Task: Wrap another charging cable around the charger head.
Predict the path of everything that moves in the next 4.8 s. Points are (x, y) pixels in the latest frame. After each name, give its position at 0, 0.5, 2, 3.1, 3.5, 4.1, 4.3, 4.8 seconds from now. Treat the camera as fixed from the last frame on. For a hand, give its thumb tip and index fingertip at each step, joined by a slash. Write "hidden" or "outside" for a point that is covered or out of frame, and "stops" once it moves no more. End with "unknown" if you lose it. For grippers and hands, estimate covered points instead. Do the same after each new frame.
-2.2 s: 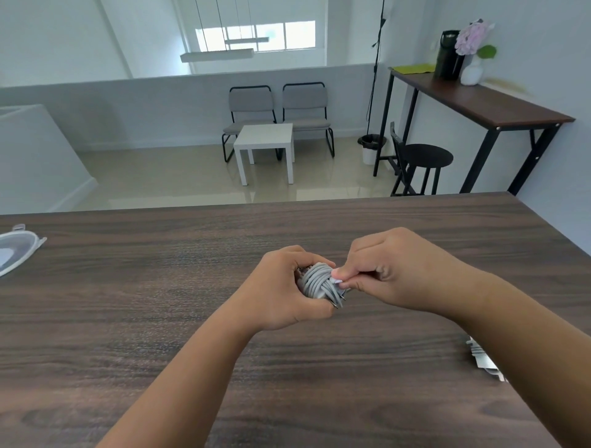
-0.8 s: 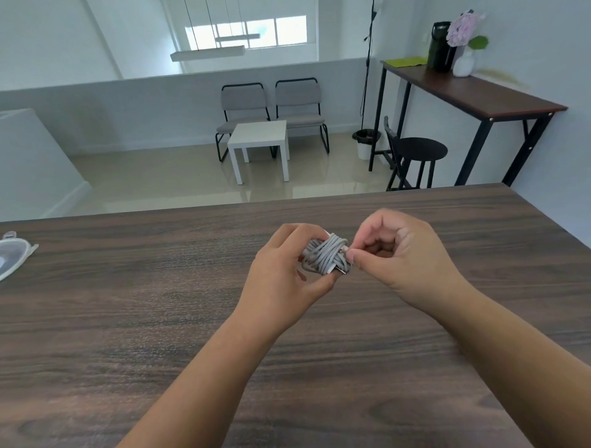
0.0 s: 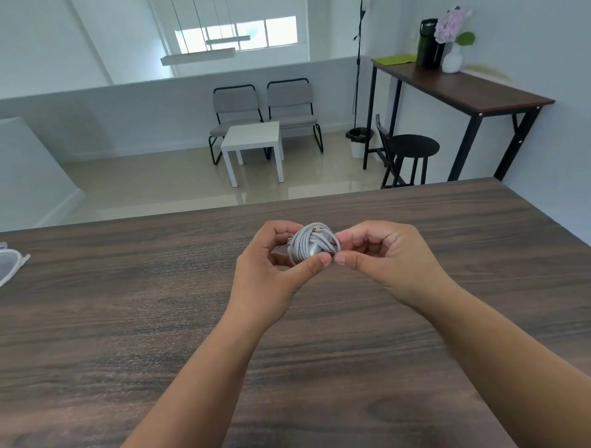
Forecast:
white charger with ball-wound grey cable: (313, 245) (318, 256) (316, 245) (318, 255) (314, 255) (318, 254) (318, 254) (313, 252)
left hand: (329, 254)/(308, 232) (335, 273)/(320, 240) (324, 265)/(319, 239) (325, 270)/(314, 257) (326, 272)/(309, 258) (325, 273)/(314, 259) (326, 272)/(317, 258) (331, 268)/(300, 245)
right hand: (337, 259)/(333, 241) (340, 255)/(338, 262) (331, 243)/(335, 256) (331, 260)/(336, 269) (337, 277)/(333, 268) (337, 263)/(337, 265) (339, 261)/(338, 265) (333, 280)/(335, 258)

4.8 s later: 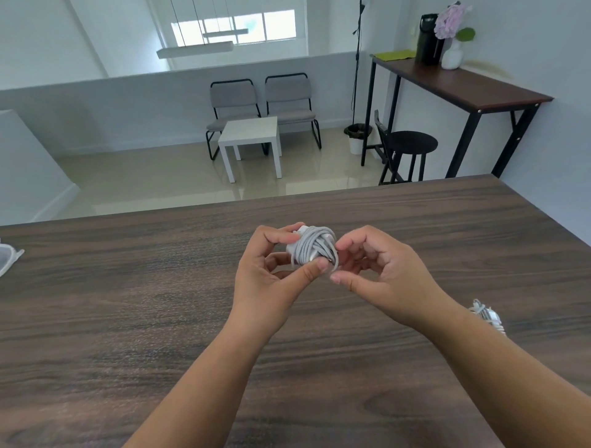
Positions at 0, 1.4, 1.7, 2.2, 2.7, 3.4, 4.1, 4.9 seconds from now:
white charger with ball-wound grey cable: (312, 248) (324, 256) (330, 266) (329, 269) (325, 268) (331, 276) (337, 282) (336, 308)
left hand: (331, 264)/(299, 240) (334, 276)/(322, 256) (334, 281)/(331, 268) (334, 286)/(327, 260) (330, 288)/(322, 260) (334, 294)/(321, 264) (338, 297)/(329, 267) (333, 306)/(336, 273)
right hand: (332, 276)/(335, 254) (349, 259)/(348, 254) (335, 258)/(338, 250) (339, 249)/(327, 244) (339, 275)/(321, 249) (342, 280)/(331, 246) (347, 282)/(338, 259) (351, 289)/(346, 284)

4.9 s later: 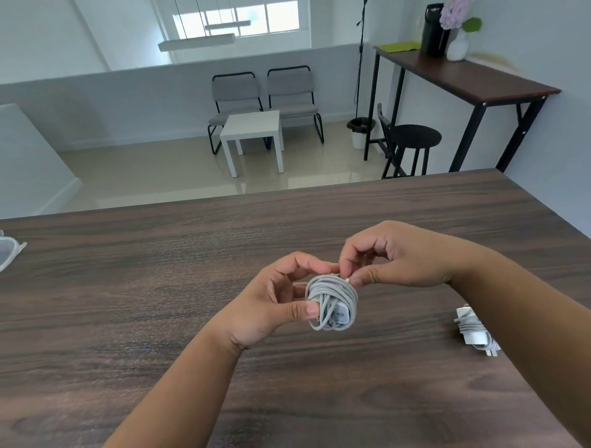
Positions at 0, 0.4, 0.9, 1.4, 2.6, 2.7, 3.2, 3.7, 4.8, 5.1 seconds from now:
white charger with ball-wound grey cable: (331, 301) (323, 280) (321, 259) (313, 247) (330, 266) (332, 267) (334, 266) (327, 258) (365, 319) (366, 321)
left hand: (328, 300)/(332, 267) (319, 280)/(323, 249) (323, 272)/(315, 238) (320, 258)/(307, 227) (338, 289)/(325, 234) (338, 289)/(328, 241) (333, 286)/(332, 254) (329, 278)/(325, 247) (359, 315)/(358, 301) (359, 313)/(359, 300)
right hand: (347, 283)/(342, 278) (343, 251)/(342, 251) (342, 230)/(330, 224) (325, 274)/(324, 228) (334, 238)/(327, 237) (333, 240)/(328, 239) (340, 228)/(336, 231) (346, 241)/(331, 230) (377, 310)/(372, 307) (379, 309)/(374, 310)

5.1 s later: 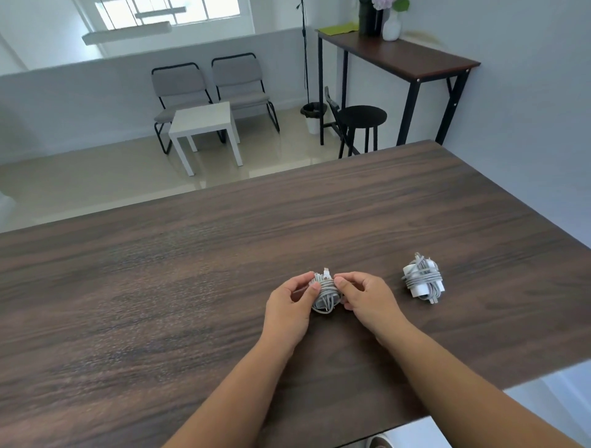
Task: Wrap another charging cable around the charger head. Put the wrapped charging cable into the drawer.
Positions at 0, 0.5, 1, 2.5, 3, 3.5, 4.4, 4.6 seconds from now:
white charger with ball-wound grey cable: (325, 292) (321, 293) (316, 302) (103, 427) (73, 446) outside stops
blocky white charger wrapped in grey cable: (423, 278) (418, 274) (397, 280) (156, 405) (158, 410) (177, 401) stops
left hand: (318, 285)/(317, 274) (344, 308)/(321, 271) (333, 309)/(315, 277) (122, 434)/(108, 381) outside/(62, 430) outside outside outside
right hand: (334, 279)/(331, 281) (397, 275)/(405, 255) (381, 290)/(378, 259) (127, 423)/(137, 375) (142, 441)/(136, 405) outside outside/(226, 420) outside/(226, 422)

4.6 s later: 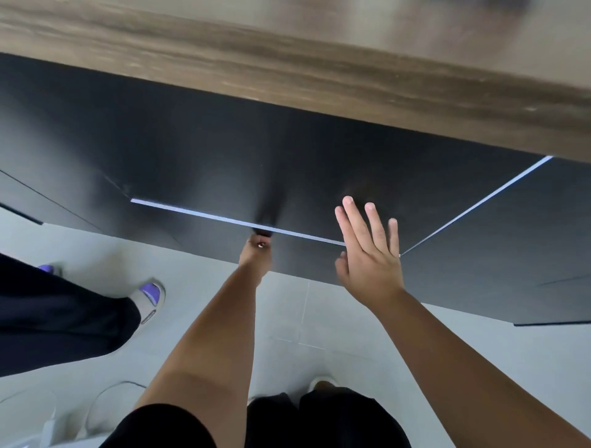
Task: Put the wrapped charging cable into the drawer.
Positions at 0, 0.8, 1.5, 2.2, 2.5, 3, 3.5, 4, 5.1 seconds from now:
white charger with ball-wound grey cable: outside outside outside outside hidden (246, 283) (292, 271) (310, 285) (293, 285)
blocky white charger wrapped in grey cable: outside outside outside outside outside (367, 289) (341, 281) (330, 297) (338, 296)
black drawer with white interior: (261, 247) (247, 287) (252, 283) stops
left hand: (263, 247)/(270, 247) (255, 302)/(253, 307) unknown
right hand: (352, 254)/(344, 209) (361, 267)/(347, 215) unknown

